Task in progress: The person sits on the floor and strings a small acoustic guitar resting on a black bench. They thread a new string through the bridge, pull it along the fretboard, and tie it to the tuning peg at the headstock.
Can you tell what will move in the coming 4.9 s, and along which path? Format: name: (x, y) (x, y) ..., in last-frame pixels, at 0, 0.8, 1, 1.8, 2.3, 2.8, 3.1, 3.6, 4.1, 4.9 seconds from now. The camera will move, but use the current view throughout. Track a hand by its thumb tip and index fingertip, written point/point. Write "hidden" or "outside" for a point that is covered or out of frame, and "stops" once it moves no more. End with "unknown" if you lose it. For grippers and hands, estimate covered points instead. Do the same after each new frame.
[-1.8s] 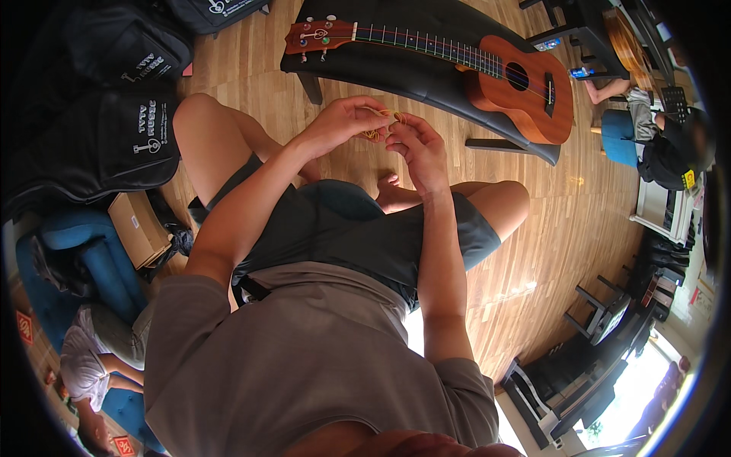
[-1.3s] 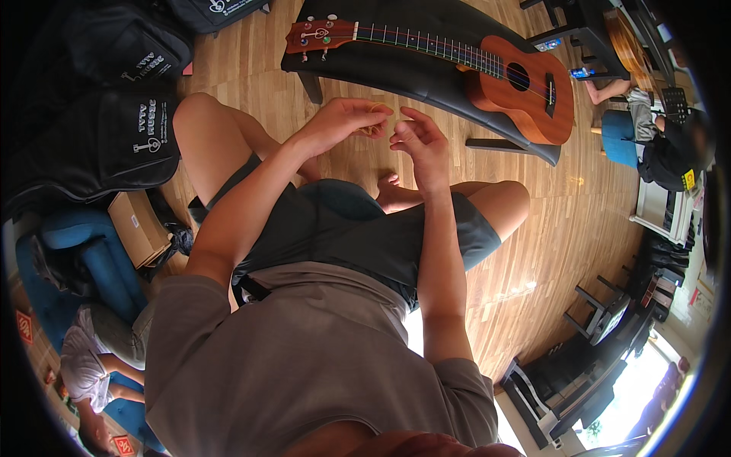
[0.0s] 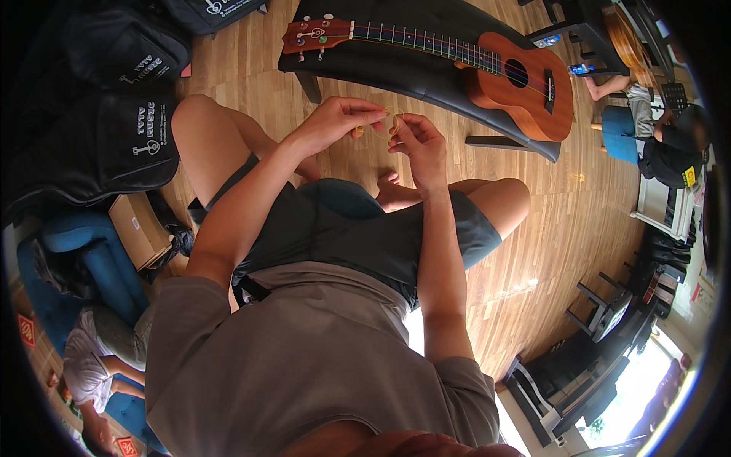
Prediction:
left hand: (381, 115)/(385, 115) (380, 119)/(384, 112) (380, 116)/(383, 114) (382, 114)/(379, 116) (371, 97)/(375, 104) (382, 115)/(383, 118) (378, 109)/(380, 117) (379, 109)/(381, 118) (380, 113)/(387, 121) (381, 118)/(383, 114)

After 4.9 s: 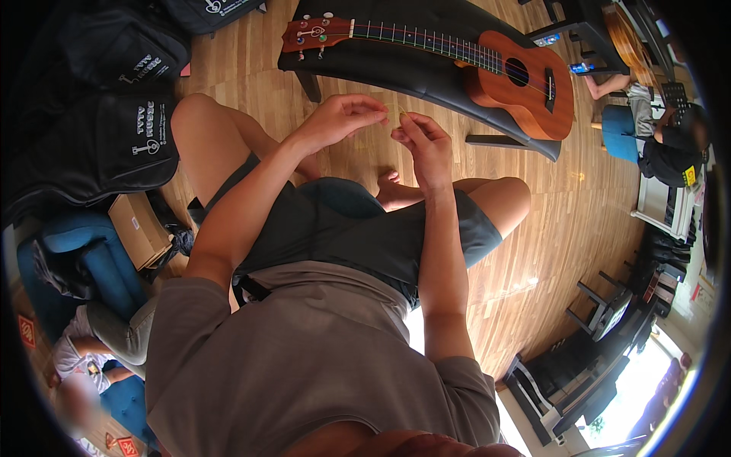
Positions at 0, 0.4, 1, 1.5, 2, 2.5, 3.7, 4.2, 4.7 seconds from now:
yellow ukulele string: (388, 118) (395, 117) (389, 119) (380, 124) (383, 117) (383, 114) (391, 103) (395, 84) (347, 83)
left hand: (382, 116)/(384, 112) (383, 123)/(385, 120) (379, 116)/(379, 119) (378, 106)/(379, 117) (376, 107)/(378, 109) (378, 113)/(378, 107) (322, 69)/(329, 86) (286, 59)/(306, 66) (221, 27)/(231, 29)
right hand: (405, 120)/(403, 115) (402, 120)/(399, 117) (396, 124)/(392, 128) (388, 133)/(385, 136) (396, 125)/(393, 119) (386, 119)/(391, 109) (458, 138)/(451, 133) (491, 143)/(488, 123) (432, 147)/(427, 144)

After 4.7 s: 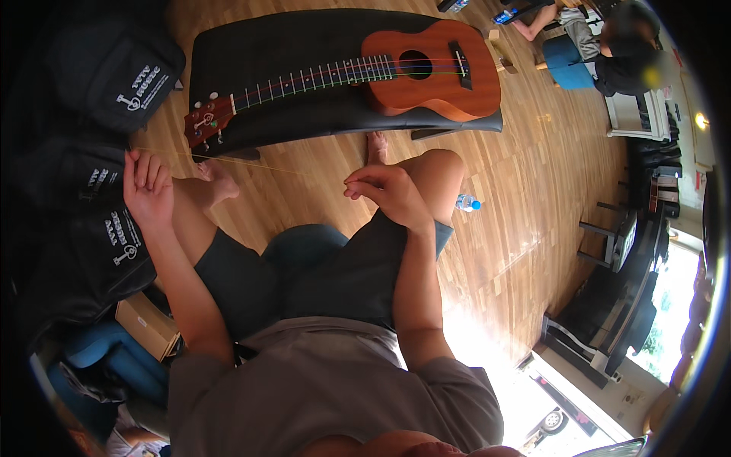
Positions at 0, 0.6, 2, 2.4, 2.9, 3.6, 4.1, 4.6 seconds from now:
yellow ukulele string: (246, 163) (319, 48) (356, 42) (348, 37) (342, 43) (327, 60) (298, 71) (209, 98)
left hand: (127, 156)/(134, 157) (143, 74)/(162, 77) (246, 51)/(268, 58) (226, 52)/(247, 55) (208, 63)/(216, 66) (195, 99)/(205, 100) (191, 115)/(203, 115) (183, 116)/(192, 115)
right hand: (352, 185)/(349, 181) (470, 85)/(468, 81) (471, 53)/(471, 52) (467, 54)/(470, 51) (474, 56)/(469, 49) (479, 63)/(470, 55) (420, 19)/(421, 10) (203, 102)/(207, 96)

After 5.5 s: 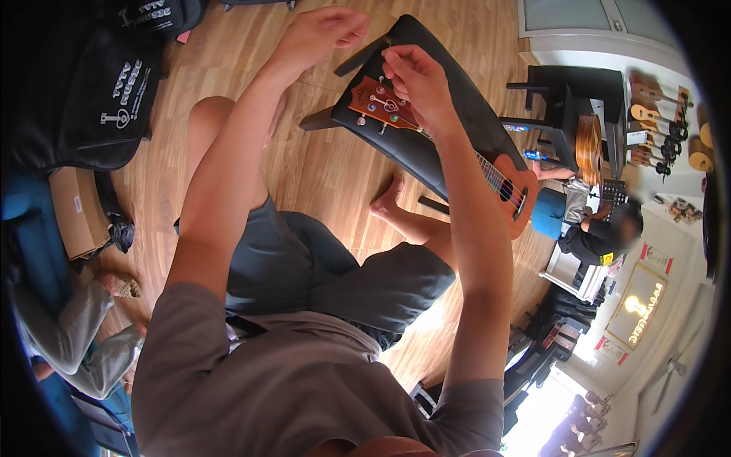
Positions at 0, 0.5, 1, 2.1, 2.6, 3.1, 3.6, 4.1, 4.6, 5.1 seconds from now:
yellow ukulele string: (386, 48) (407, 50) (388, 63) (399, 63) (396, 64) (416, 64) (413, 75) (412, 99) (406, 105) (405, 104)
left hand: (359, 21)/(363, 17) (388, 77)/(395, 64) (390, 44)/(399, 46) (388, 43)/(393, 44) (396, 55)/(395, 64) (396, 67)/(399, 69) (405, 77)/(406, 78) (397, 75)/(395, 72) (391, 73)/(388, 70) (389, 74)/(386, 71)
right hand: (389, 56)/(386, 58) (397, 58)/(391, 59) (390, 74)/(382, 72) (408, 68)/(400, 68) (400, 73)/(395, 72) (426, 69)/(422, 71) (416, 79)/(418, 75) (420, 104)/(422, 99) (412, 110)/(414, 103) (411, 110)/(412, 103)

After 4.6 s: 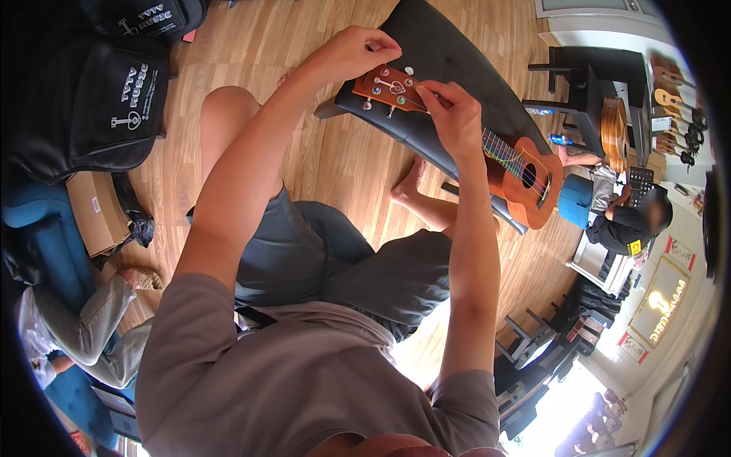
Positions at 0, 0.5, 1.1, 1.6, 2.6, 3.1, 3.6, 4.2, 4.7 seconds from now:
left hand: (397, 54)/(395, 52) (395, 55)/(392, 53) (397, 59)/(396, 55) (402, 71)/(409, 64) (402, 76)/(410, 66) (403, 82)/(413, 67) (411, 85)/(414, 72) (410, 83)/(414, 66) (406, 83)/(411, 75)
right hand: (422, 92)/(424, 85) (421, 92)/(422, 85) (419, 87)/(421, 83) (419, 81)/(423, 81) stops

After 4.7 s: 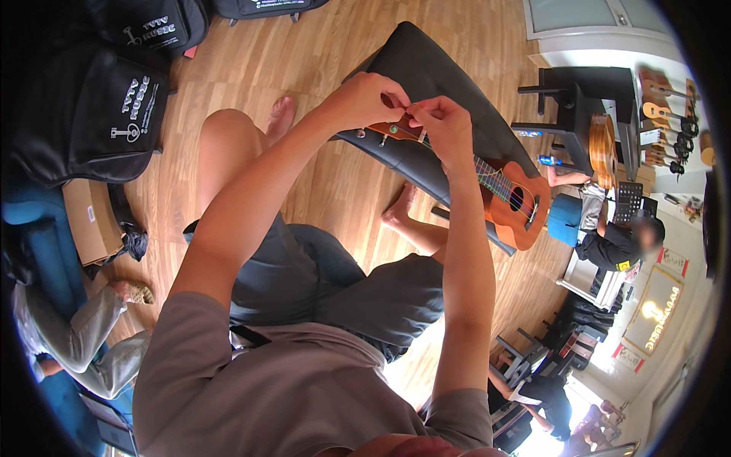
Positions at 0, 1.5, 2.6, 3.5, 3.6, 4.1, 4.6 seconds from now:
left hand: (399, 112)/(404, 104) (408, 117)/(401, 105) (403, 115)/(402, 107) (390, 89)/(393, 85) (391, 90)/(394, 87) (391, 94)/(394, 90) (393, 106)/(399, 106)

